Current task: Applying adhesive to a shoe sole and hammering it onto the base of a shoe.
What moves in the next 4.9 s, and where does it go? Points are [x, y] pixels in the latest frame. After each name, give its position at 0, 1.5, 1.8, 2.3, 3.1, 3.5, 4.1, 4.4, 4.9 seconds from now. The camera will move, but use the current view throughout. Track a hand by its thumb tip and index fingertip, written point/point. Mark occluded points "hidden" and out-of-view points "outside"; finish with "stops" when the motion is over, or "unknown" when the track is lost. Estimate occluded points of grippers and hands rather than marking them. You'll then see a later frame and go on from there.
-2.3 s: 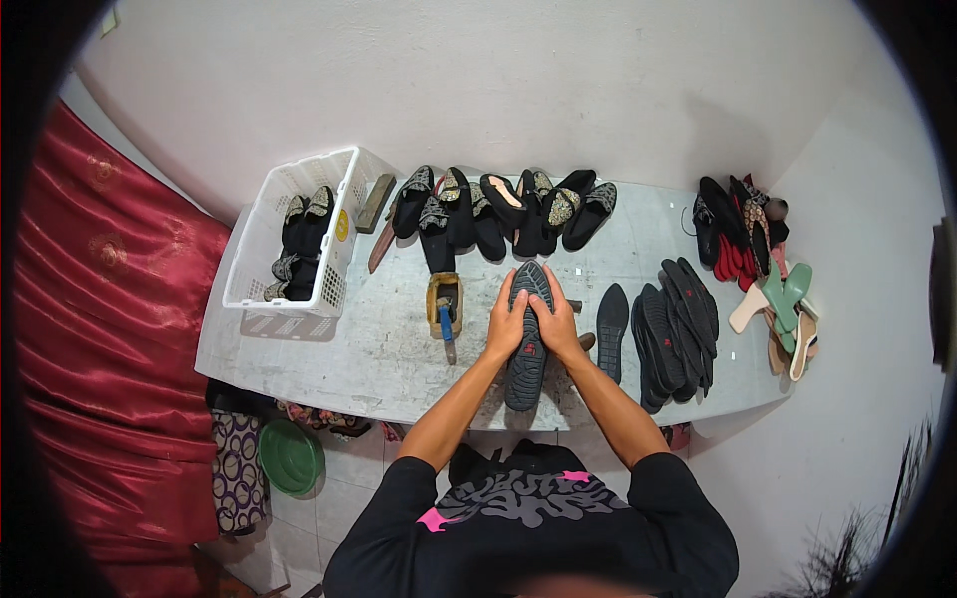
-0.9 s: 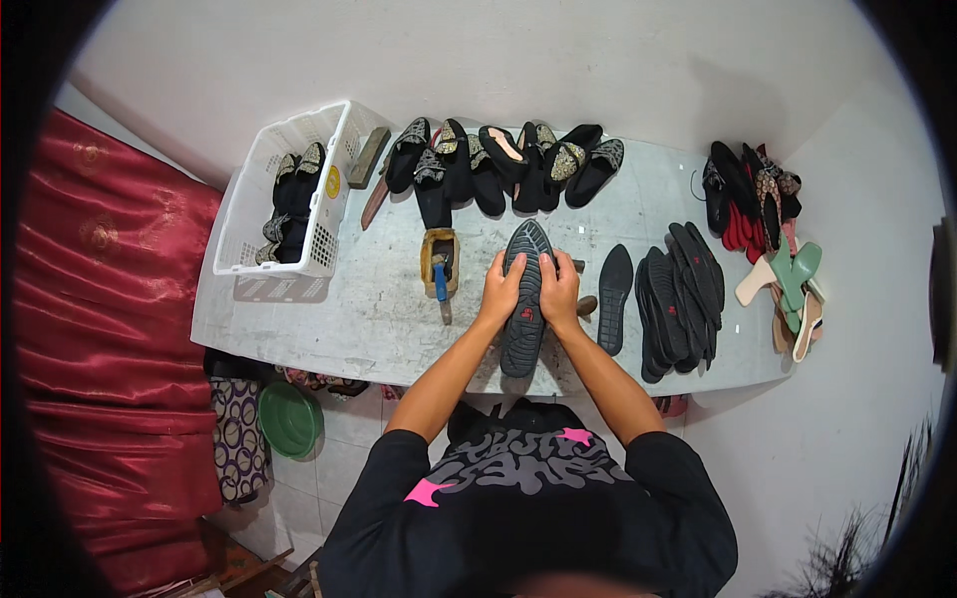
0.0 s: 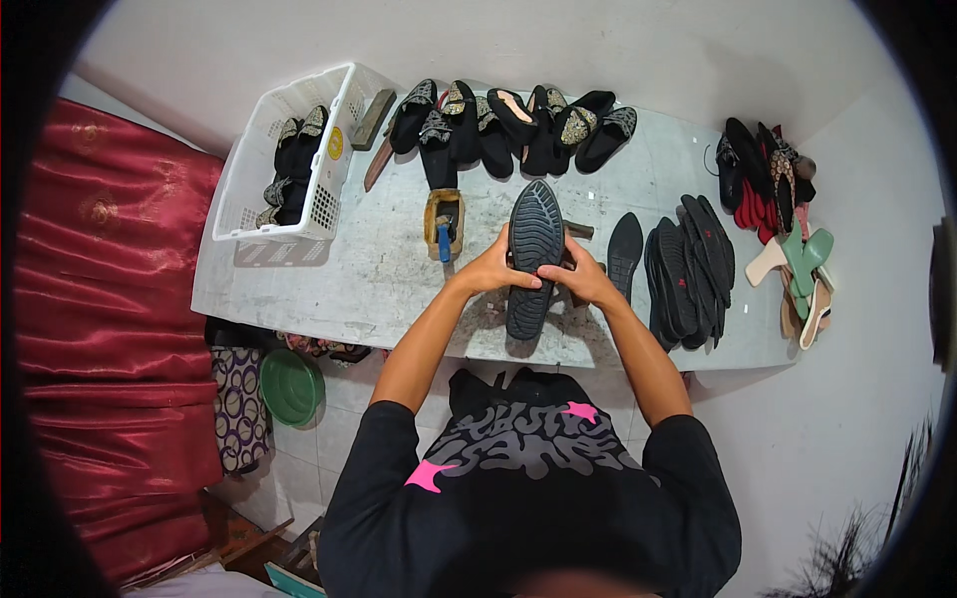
hammer with wooden handle: [570, 248] [582, 220] [537, 239] [525, 239] [544, 222] [543, 219] [557, 206] [540, 230] [543, 230]
left hand: [538, 285]/[529, 220] [547, 245]/[544, 228] stops
right hand: [541, 270]/[542, 237] [581, 253]/[584, 231] [550, 262]/[562, 256] [559, 251]/[567, 250] [563, 241]/[565, 253] [563, 240]/[570, 254] [571, 218]/[572, 232] [558, 245]/[570, 251] [558, 248]/[567, 253]

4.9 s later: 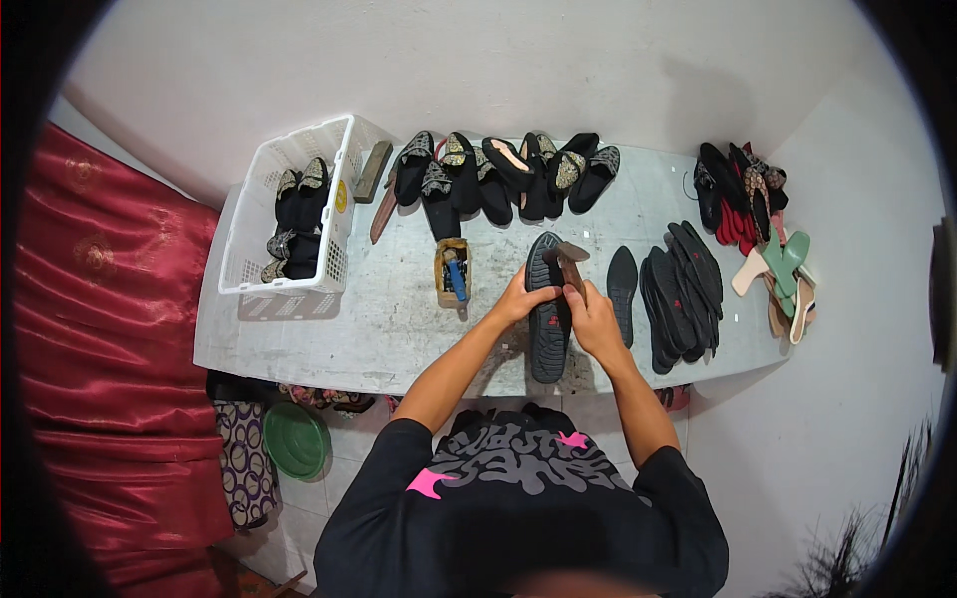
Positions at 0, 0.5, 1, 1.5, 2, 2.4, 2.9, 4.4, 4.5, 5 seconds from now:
hammer with wooden handle: [571, 275] [575, 273] [574, 280] [582, 283] [588, 281] [591, 299] [607, 298] [580, 291] [579, 277] [582, 286]
right hand: [570, 288]/[577, 292] [578, 287]/[580, 290] [575, 291]/[579, 299] [583, 297]/[590, 307] [585, 296]/[589, 306] [591, 306]/[594, 312] [608, 302]/[606, 316] [576, 297]/[578, 301] [578, 291]/[579, 301] [583, 298]/[587, 314]

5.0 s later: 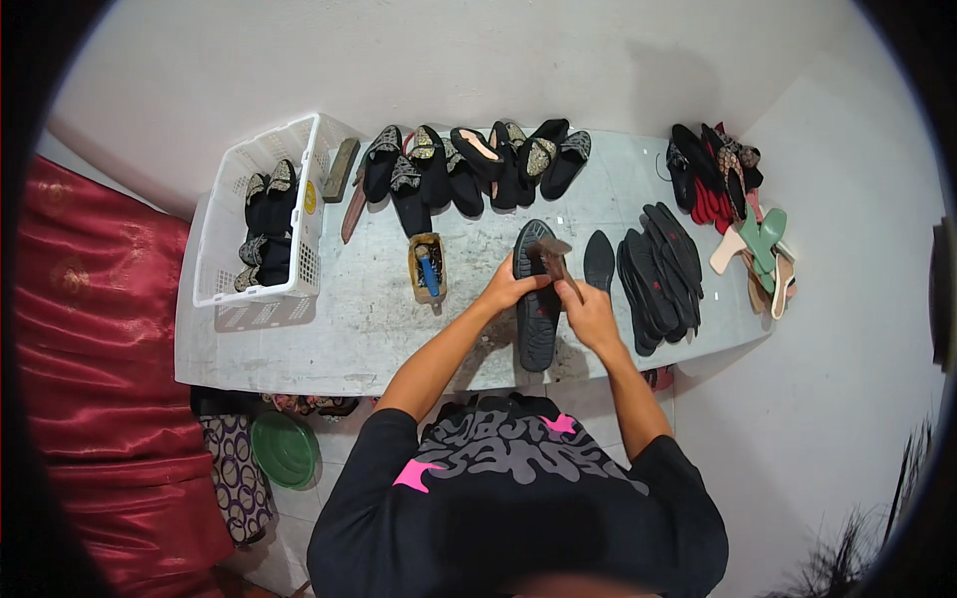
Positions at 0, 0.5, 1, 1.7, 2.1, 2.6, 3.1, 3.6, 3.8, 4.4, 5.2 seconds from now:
hammer with wooden handle: [559, 271] [564, 279] [557, 270] [571, 248] [572, 275] [596, 244] [568, 265] [552, 274] [564, 254] [591, 274] [575, 277]
left hand: [546, 279]/[542, 252] [546, 276]/[542, 254] [545, 272]/[541, 253] [549, 278]/[542, 255] [553, 300]/[536, 258] [551, 282]/[539, 249] [555, 286]/[537, 259] stops
right hand: [561, 282]/[566, 299] [570, 289]/[573, 299] [560, 282]/[562, 294] [577, 258]/[577, 290] [574, 289]/[573, 298] [597, 253]/[591, 284] [572, 279]/[569, 302] [554, 285]/[557, 293] [568, 271]/[567, 292] [580, 287]/[578, 303] [579, 290]/[579, 305]

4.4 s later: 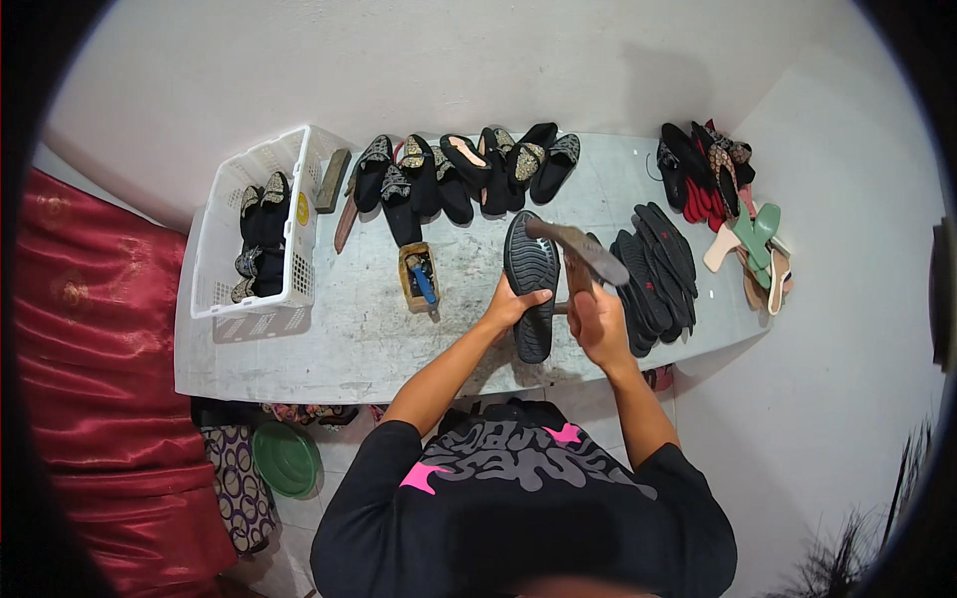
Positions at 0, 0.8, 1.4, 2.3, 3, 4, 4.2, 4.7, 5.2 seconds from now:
black shoe with ribbed rubber sole: [531, 287] [530, 288] [530, 287] [529, 284] [530, 284] [520, 269] stops
hammer with wooden handle: [579, 278] [564, 282] [590, 272] [570, 271] [607, 300] [599, 283] [588, 280] [576, 272] [578, 269]
left hand: [550, 293]/[537, 262] [549, 289]/[537, 262] [548, 292]/[536, 264] [545, 287]/[532, 261] [546, 289]/[532, 262] [525, 213]/[523, 215] [527, 213]/[523, 213] [530, 225]/[524, 218] [528, 225]/[522, 218]
right hand: [567, 292]/[567, 308] [568, 294]/[569, 309] [587, 289]/[577, 312] [578, 287]/[574, 304] [608, 308]/[585, 321] [589, 302]/[587, 301] [579, 302]/[578, 300] [575, 293]/[580, 299] [577, 291]/[581, 302]

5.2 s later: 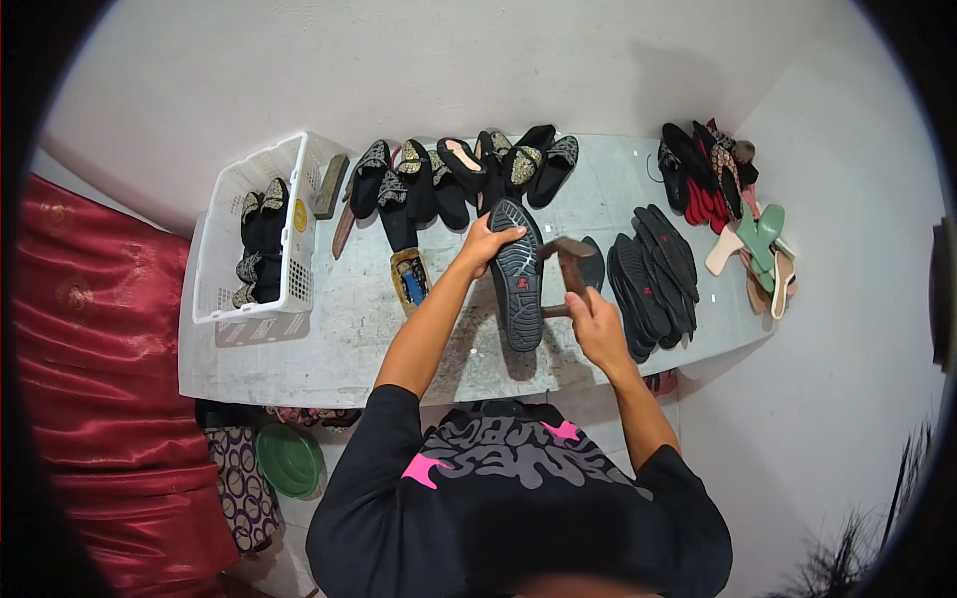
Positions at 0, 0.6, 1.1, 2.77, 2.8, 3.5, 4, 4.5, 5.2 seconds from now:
hammer with wooden handle: [573, 275] [604, 272] [616, 277] [546, 301] [548, 301] [567, 294] [558, 312] stops
left hand: [524, 229]/[518, 222] [530, 231]/[524, 225] [537, 237]/[532, 228] [538, 235]/[535, 228] [538, 235]/[534, 228] [535, 237]/[532, 231] [533, 234]/[531, 230] [521, 222]/[521, 221] [548, 222]/[507, 185]
right hand: [571, 297]/[576, 309] [591, 292]/[590, 302] [602, 299]/[600, 313] [545, 315]/[553, 314] [546, 313]/[553, 313] [569, 317]/[569, 327] [559, 333]/[562, 343] [558, 326]/[560, 332] [555, 327]/[560, 334]

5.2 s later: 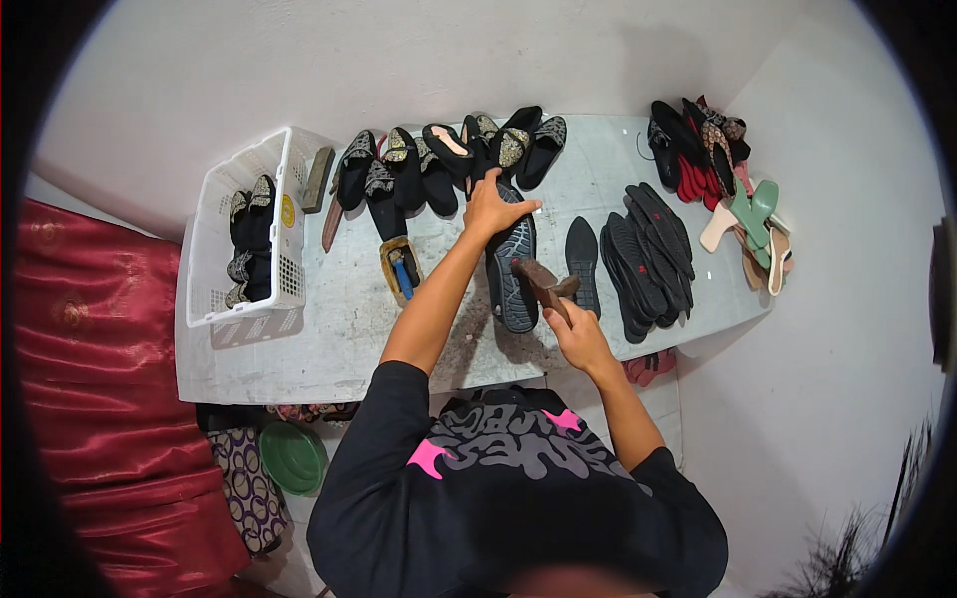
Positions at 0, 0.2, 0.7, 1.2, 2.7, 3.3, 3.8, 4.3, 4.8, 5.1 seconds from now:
black shoe with ribbed rubber sole: [511, 257] [512, 257] [512, 258] [513, 260] [511, 255] [509, 240] stops
hammer with wooden handle: [549, 295] [550, 294] [557, 291] [548, 300] [566, 299] [563, 284] [556, 285] [555, 274] [547, 281] [565, 282]
left hand: [535, 205]/[492, 170] [531, 209]/[501, 184] [525, 200]/[502, 184] [523, 194]/[504, 185] [516, 241]/[508, 232] [509, 220]/[508, 215] [507, 211]/[510, 209] [521, 227]/[510, 211] stops
right hand: [547, 311]/[553, 318] [551, 312]/[555, 318] [558, 309]/[562, 325] [553, 319]/[556, 322] [573, 310]/[565, 334] [566, 297]/[553, 322] [557, 299]/[554, 317] [559, 294]/[559, 312] [549, 301]/[555, 312] [558, 300]/[556, 313]

